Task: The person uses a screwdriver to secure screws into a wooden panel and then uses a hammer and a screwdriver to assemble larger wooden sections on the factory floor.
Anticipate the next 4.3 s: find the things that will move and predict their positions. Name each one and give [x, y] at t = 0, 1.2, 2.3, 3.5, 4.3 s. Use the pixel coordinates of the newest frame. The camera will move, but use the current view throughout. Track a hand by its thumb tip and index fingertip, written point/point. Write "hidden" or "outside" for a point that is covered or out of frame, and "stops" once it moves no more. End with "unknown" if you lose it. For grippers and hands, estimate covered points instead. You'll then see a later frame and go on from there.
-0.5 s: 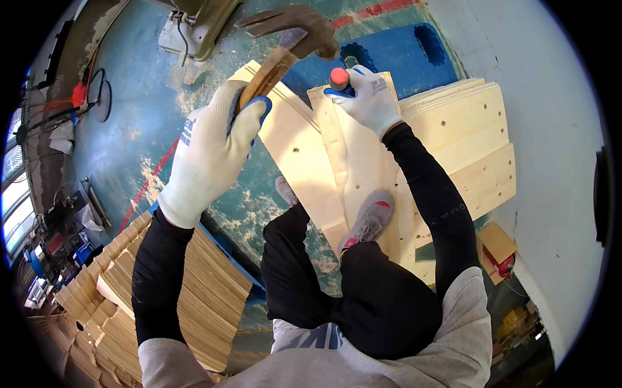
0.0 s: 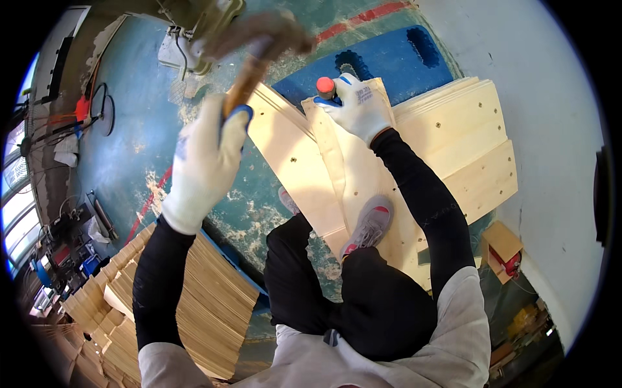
claw hammer with wooden handle: [248, 78] [150, 117] [231, 160] [279, 153] [281, 153]
red and black screwdriver: [326, 90] [314, 92] [363, 89] [440, 267] [396, 307]
large notched wooden panel: [364, 177] [364, 177] [364, 177] [364, 177] [374, 217]
left hand: [237, 113]/[236, 105] [207, 135]/[210, 120] [231, 170]/[239, 175] [292, 147]/[288, 135] [312, 69]/[302, 62]
right hand: [321, 103]/[330, 91] [312, 106]/[320, 95] [356, 91]/[366, 76] [431, 263]/[441, 260] [394, 300]/[394, 303]

